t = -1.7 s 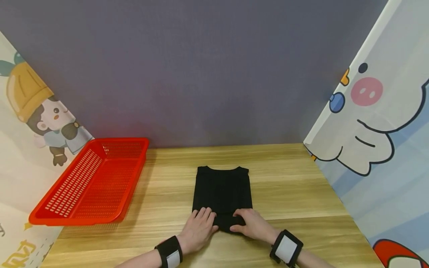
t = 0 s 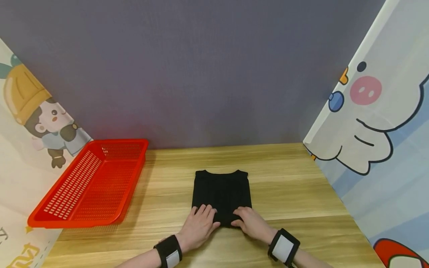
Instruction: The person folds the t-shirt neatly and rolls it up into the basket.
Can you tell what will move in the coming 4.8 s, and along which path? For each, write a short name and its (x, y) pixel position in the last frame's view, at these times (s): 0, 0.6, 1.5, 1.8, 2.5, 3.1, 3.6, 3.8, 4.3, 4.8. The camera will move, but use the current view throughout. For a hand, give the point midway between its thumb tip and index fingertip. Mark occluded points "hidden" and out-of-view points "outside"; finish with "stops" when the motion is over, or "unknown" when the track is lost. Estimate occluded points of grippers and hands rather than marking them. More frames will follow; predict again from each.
black t-shirt: (222, 198) (222, 196) (222, 195) (222, 194) (222, 193) (221, 192) (221, 190) stops
left hand: (218, 221) (218, 214) (219, 211) (220, 208) (218, 209) (219, 206) (217, 202) (217, 201) (217, 199) (216, 196)
right hand: (234, 222) (232, 219) (231, 213) (232, 214) (232, 209) (232, 206) (231, 204) (230, 203) (231, 199) (230, 197)

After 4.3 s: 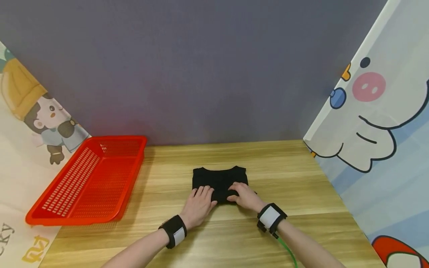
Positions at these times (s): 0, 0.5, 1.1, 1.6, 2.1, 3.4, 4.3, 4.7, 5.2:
black t-shirt: (221, 186) (220, 185) (220, 184) (220, 182) (220, 181) (222, 177) (221, 173) stops
left hand: (216, 197) (215, 194) (215, 190) (214, 187) (217, 186) (217, 177) (215, 170) (215, 167) (212, 168)
right hand: (229, 197) (229, 195) (228, 187) (226, 188) (226, 183) (228, 178) (227, 171) (229, 167) (229, 164)

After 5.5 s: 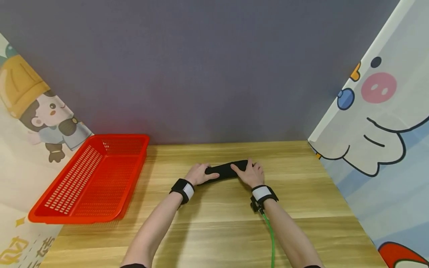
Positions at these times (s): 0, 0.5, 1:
black t-shirt: (225, 171) (221, 170) (208, 166)
left hand: (216, 172) (214, 172) (199, 169)
right hand: (243, 163) (242, 160) (224, 153)

